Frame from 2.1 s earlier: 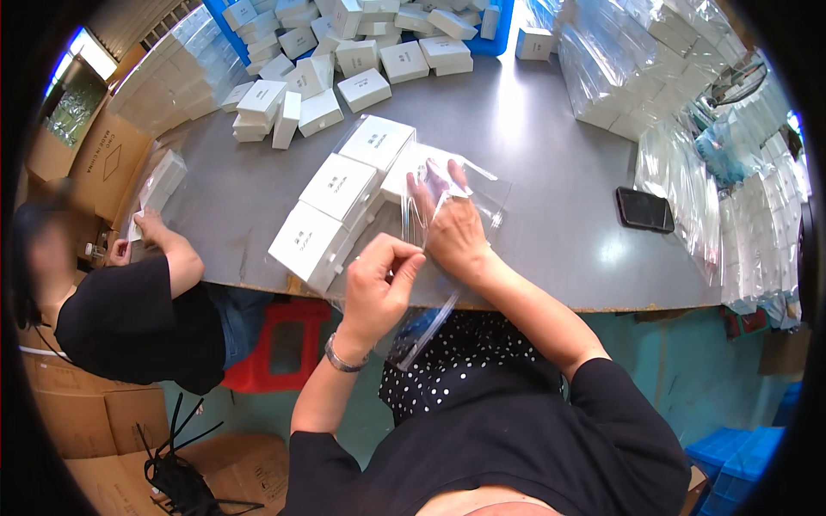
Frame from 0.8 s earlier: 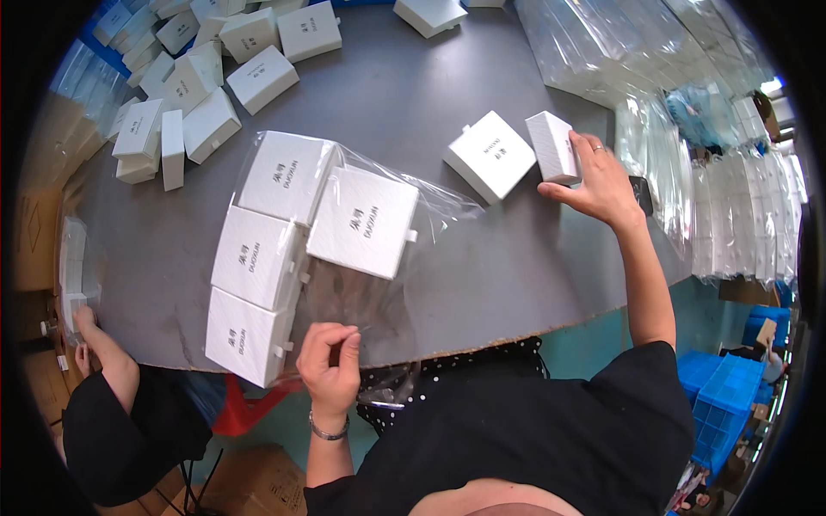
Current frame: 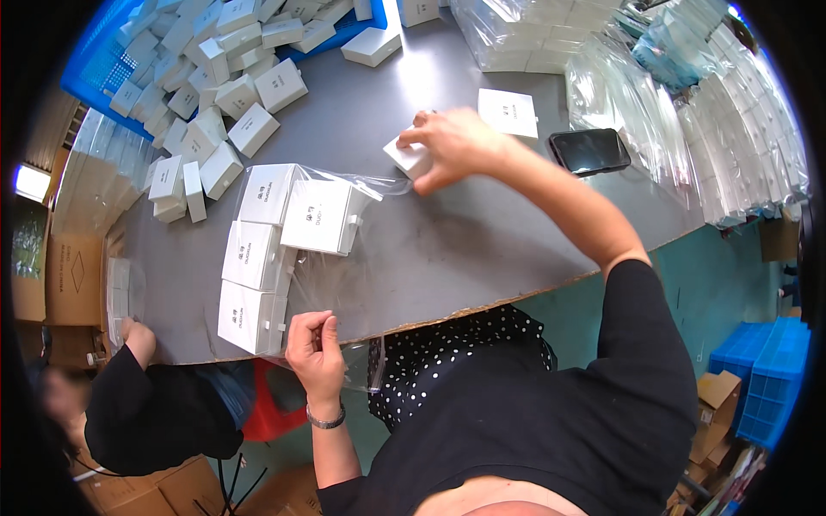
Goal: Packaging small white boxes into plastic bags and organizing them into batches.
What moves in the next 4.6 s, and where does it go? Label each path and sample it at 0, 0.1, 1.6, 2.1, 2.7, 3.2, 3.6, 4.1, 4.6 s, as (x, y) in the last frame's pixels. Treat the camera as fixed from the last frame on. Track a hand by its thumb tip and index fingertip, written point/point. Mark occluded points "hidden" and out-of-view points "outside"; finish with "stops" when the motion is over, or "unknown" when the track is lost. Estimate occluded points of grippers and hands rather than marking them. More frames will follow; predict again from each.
clear plastic bag of white boxes: (303, 258) (305, 258) (295, 262) (288, 254) (288, 254) (288, 254) (288, 254) (288, 254) (279, 266)
small white box: (507, 112) (507, 112) (309, 260) (300, 259) (300, 259) (300, 259) (300, 259) (300, 259) hidden
small white box: (410, 155) (445, 146) hidden hidden hidden hidden hidden hidden hidden
small white box: (253, 129) (253, 129) (253, 129) (253, 129) (296, 139) (456, 132) (474, 152) (484, 253) (375, 279)
small white box: (221, 169) (221, 169) (221, 169) (221, 169) (230, 164) (220, 157) (351, 187) (466, 287) (385, 317)
left hand: (333, 317)/(330, 316) (330, 315)/(327, 314) (353, 317)/(357, 277) (305, 308)/(298, 284) (234, 191)/(222, 157) (237, 162)/(204, 135) (357, 173)/(321, 155) (431, 232)/(425, 219) (328, 329)/(319, 328)
right hand: (418, 181)/(410, 139) (408, 160)/(435, 136) (360, 283)/(344, 243) (405, 291)/(384, 282) (320, 156)/(292, 137) (455, 181)/(464, 116) (488, 190)/(475, 127) (501, 288)/(472, 248) (412, 316)/(362, 252)

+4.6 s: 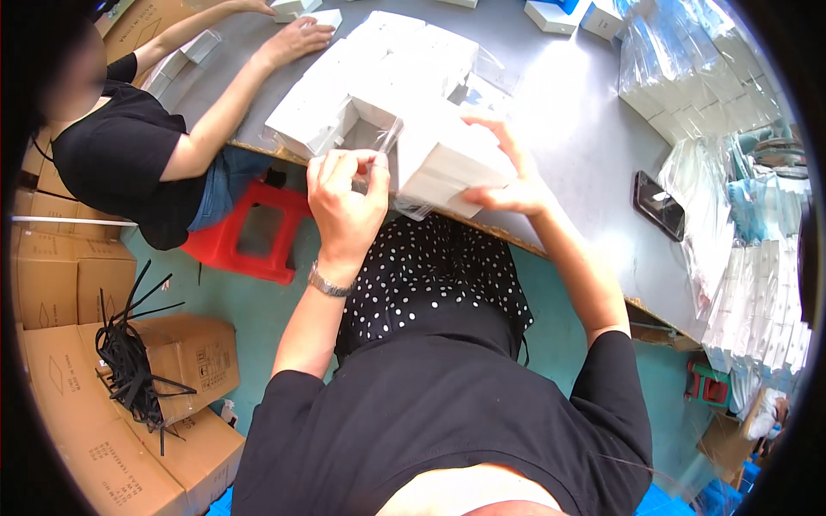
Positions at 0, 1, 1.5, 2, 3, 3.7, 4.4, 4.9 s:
clear plastic bag of white boxes: (374, 90) (376, 107) (377, 104) (372, 102) (374, 102) (370, 101) (370, 90) (367, 94)
small white box: (458, 148) (456, 143) (462, 143) (459, 138) (420, 164) (408, 168) (404, 162) (376, 141)
small white box: (441, 184) (446, 180) (448, 177) (448, 173) (405, 200) (387, 203) (387, 201) (392, 184)
left hand: (380, 163)/(373, 156) (386, 193)/(369, 212) (409, 193)/(406, 199) (419, 179)/(406, 181) (391, 213)/(383, 228) (369, 198)/(362, 212) (375, 208)/(368, 218) (364, 193)/(358, 201)
right hand: (468, 198)/(464, 121) (471, 191)/(454, 117) (477, 186)/(458, 117) (481, 179)/(463, 112) (432, 205)/(418, 144) (416, 208)/(411, 142) (416, 204)/(401, 141) (393, 189)/(416, 112)

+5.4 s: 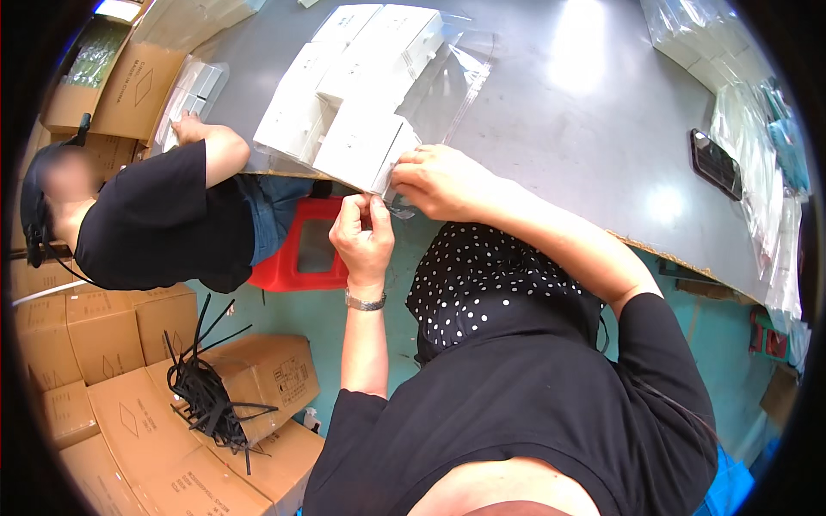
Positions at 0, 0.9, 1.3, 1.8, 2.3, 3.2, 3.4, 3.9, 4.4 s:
clear plastic bag of white boxes: (361, 97) (342, 90) (347, 91) (352, 96) (350, 103) (347, 99) (352, 103) (357, 95) (374, 64)
thin adhesive backing strip: hidden hidden hidden hidden hidden (421, 171) (569, 218) hidden hidden
left hand: (376, 196)/(374, 204) (322, 143)/(304, 129) (355, 124)/(339, 79) (360, 194)/(351, 182) (345, 197)/(365, 192) (328, 190)/(352, 181) (309, 216)/(326, 207) (311, 205)/(318, 193) (196, 126)/(212, 128)
right hand: (402, 191)/(406, 185) (426, 173)/(419, 164) (411, 165)/(411, 156) (386, 196)/(384, 187) (376, 210)/(365, 202) (448, 238)/(442, 234) (621, 293)/(616, 286) (507, 104)/(485, 104) outside

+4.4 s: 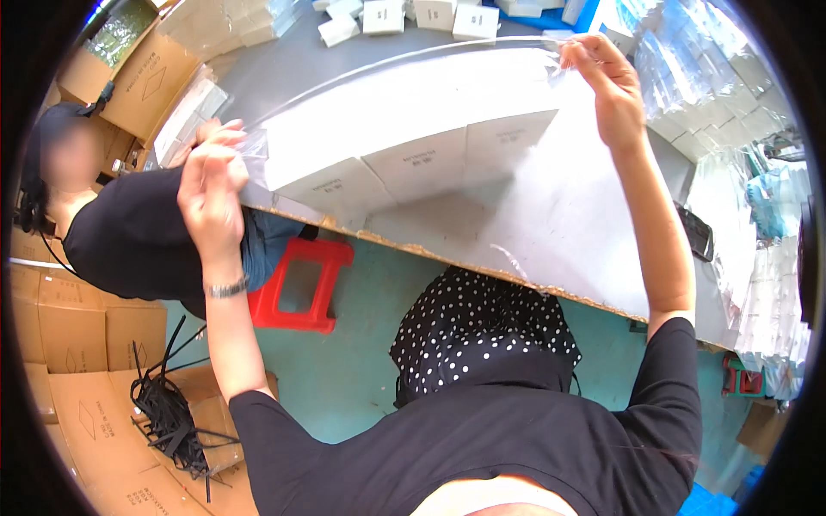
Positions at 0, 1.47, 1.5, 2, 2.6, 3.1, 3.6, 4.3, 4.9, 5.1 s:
clear plastic bag of white boxes: (407, 135) (460, 242) (458, 243) (617, 181) hidden hidden hidden hidden hidden hidden
clear plastic bag: hidden hidden hidden hidden hidden hidden hidden (727, 220) (733, 225) (712, 205)
left hand: (222, 153)/(236, 159) (328, 288)/(338, 282) (326, 286)/(344, 279) (416, 220)/(450, 173) (557, 191)/(554, 163) (555, 207)/(549, 188) (554, 214)/(554, 197) (562, 217)/(563, 190) (566, 203)/(564, 189) (563, 164)/(569, 171)
right hand: (570, 59)/(561, 65) (577, 275)/(572, 302) (575, 276)/(571, 298) (661, 313)/(697, 253) unknown

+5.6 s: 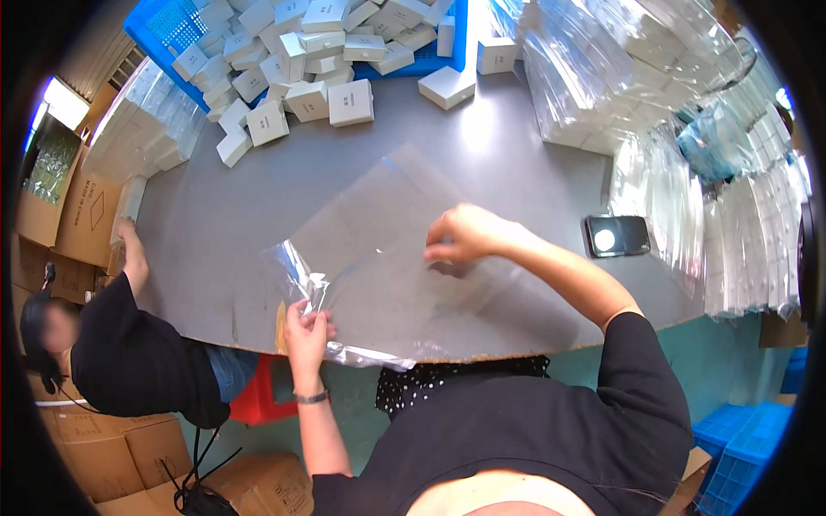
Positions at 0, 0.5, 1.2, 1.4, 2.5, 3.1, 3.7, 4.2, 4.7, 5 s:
clear plastic bag: (381, 264) (352, 285) (352, 285) (352, 285) (348, 283) (359, 266) (392, 282) (381, 282) (435, 250) (430, 245)
small white box: (447, 88) (443, 116) (419, 192) (440, 234) (499, 217) (499, 217) (499, 217) (535, 225) (407, 218) (415, 209)
small white box: (350, 102) (351, 104) (388, 223) (400, 255) (495, 266) (495, 266) (495, 266) (520, 252) (398, 250) (406, 239)
left hand: (322, 311)/(303, 297) (355, 124)/(314, 123) (385, 216)/(371, 190) (406, 249)/(379, 220) (375, 292)/(358, 282) (362, 277)/(350, 278) (348, 321)/(365, 292) (360, 330)/(381, 282) (411, 325)/(458, 298) (410, 330)/(408, 309)
right hand: (435, 256)/(426, 232) (447, 130)/(456, 107) (453, 195)/(422, 151) (460, 275)/(426, 202) (433, 338)/(410, 309) (410, 271)/(403, 256) (469, 286)/(465, 267) (530, 265)/(540, 208) (414, 259)/(405, 214) (412, 242)/(414, 198)

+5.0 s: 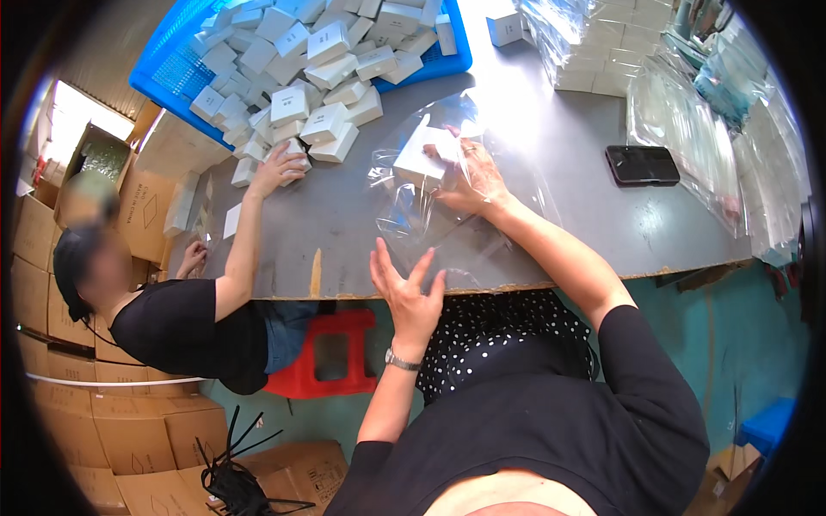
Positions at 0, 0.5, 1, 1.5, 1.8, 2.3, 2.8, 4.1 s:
clear plastic bag: (452, 193) (402, 207) (442, 216) (458, 194) (457, 201) stops
small white box: (430, 155) (423, 166) (431, 140) (466, 111) (461, 116) stops
small white box: (423, 181) (423, 195) (423, 164) (446, 152) (460, 144) stops
pair of small white boxes: (329, 132) (329, 132) (329, 132) (329, 132) (329, 132) (358, 175) (289, 203) (596, 229)
small white box: hidden (290, 153) (290, 153) (290, 153) (290, 153) (317, 163) (314, 190) (314, 190)
left hand: (434, 273)/(430, 248) (425, 290)/(422, 243) (473, 302)/(466, 254) (499, 301)/(510, 252) (349, 158)/(314, 143) (377, 196)/(342, 157) (288, 219)/(291, 189) (541, 285)/(531, 227)
right hand: (432, 190)/(429, 147) (440, 192)/(436, 147) (446, 180)/(425, 154) (477, 149)/(467, 126) (544, 257)/(536, 250) (564, 261)/(560, 252) (584, 279)/(580, 271) (584, 289)/(619, 202)

